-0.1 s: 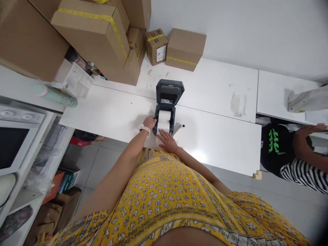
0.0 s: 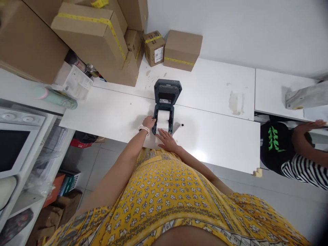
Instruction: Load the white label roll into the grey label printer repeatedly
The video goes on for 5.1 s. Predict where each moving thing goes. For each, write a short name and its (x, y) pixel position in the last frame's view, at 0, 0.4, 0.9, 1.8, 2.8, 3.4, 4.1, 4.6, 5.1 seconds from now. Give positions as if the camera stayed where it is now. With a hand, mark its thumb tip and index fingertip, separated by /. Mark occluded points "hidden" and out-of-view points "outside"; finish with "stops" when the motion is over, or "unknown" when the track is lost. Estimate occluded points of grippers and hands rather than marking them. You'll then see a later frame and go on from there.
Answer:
grey label printer: (165, 111) (164, 111) (164, 111) (164, 110) (165, 110) (165, 109) (165, 116) (165, 115) (164, 119)
left hand: (155, 120)/(154, 120) (154, 119)/(154, 119) (154, 119)/(154, 116) (155, 119)/(154, 119) (156, 120)/(154, 122) (157, 131)/(155, 129) (164, 116)/(162, 108) (164, 119)/(162, 111) (153, 134)/(153, 133)
right hand: (160, 145)/(156, 135) (158, 140)/(156, 130) (158, 139)/(158, 130) (162, 140)/(160, 131) (158, 138)/(158, 128) (183, 84)/(180, 79) (166, 118)/(167, 110) (167, 120)/(168, 112) (168, 125)/(171, 117)

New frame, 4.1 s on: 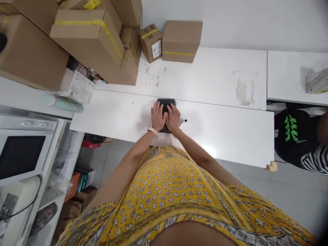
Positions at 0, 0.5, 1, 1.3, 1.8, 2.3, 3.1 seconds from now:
grey label printer: (166, 113) (166, 112) (165, 115) (165, 116) (165, 115) (165, 116) (165, 106)
left hand: (165, 112)/(162, 105) (166, 116)/(163, 108) (156, 132)/(156, 131) (166, 135)/(164, 136) (154, 135)/(153, 130) (156, 119)/(158, 119) (146, 97)/(153, 98)
right hand: (167, 114)/(167, 107) (168, 116)/(169, 109) (170, 122)/(173, 113) (169, 125)/(174, 115) (164, 123)/(176, 112) (166, 123)/(175, 114) (178, 95)/(181, 86)

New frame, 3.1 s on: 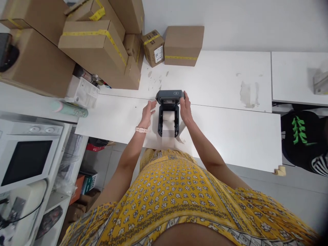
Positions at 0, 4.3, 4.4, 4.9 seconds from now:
right hand: (182, 100)/(184, 90) (163, 126)/(165, 117) stops

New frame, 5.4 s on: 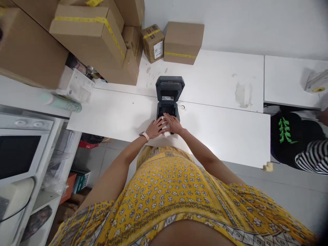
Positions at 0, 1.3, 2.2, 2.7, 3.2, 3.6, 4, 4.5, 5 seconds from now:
grey label printer: (168, 108) (168, 108) (166, 116) stops
left hand: (165, 130)/(168, 123) (164, 133)/(168, 125) (149, 122)/(150, 117) (170, 121)/(168, 110) (154, 128)/(154, 130) unknown
right hand: (163, 129)/(163, 115) (176, 123)/(175, 118) (169, 125)/(167, 118) (169, 127)/(167, 119) (173, 128)/(173, 119) (173, 128)/(173, 119) (167, 124)/(178, 114) (167, 123)/(178, 114) (176, 114)/(178, 107)

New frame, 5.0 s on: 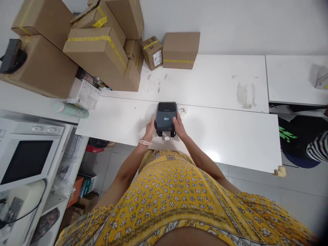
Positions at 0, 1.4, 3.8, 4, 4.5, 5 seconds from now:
grey label printer: (166, 118) (168, 116) hidden (168, 114) (169, 114) (169, 110)
large white label roll: (182, 111) (182, 111) (182, 111) (182, 111) (187, 109) (166, 118)
small white label roll: hidden (168, 123) (185, 121) stops
left hand: (153, 116)/(159, 120) (161, 121)/(161, 121) unknown
right hand: (174, 117)/(177, 110) (167, 124)/(164, 121) (185, 117)/(188, 107) (181, 116)/(184, 105) (185, 114)/(188, 104) (164, 118)/(163, 114)

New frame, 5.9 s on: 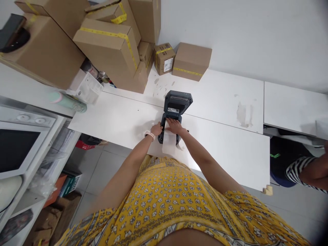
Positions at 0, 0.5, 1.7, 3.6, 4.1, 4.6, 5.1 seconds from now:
grey label printer: (173, 116) (173, 117) (172, 128) (171, 128) (171, 128) (171, 128) (173, 126)
right hand: (167, 128)/(167, 118) (185, 102)/(183, 92) (170, 147)/(172, 137) (175, 142)/(175, 136) (170, 134)/(176, 125) (176, 137)/(181, 129) (188, 127)/(185, 121)

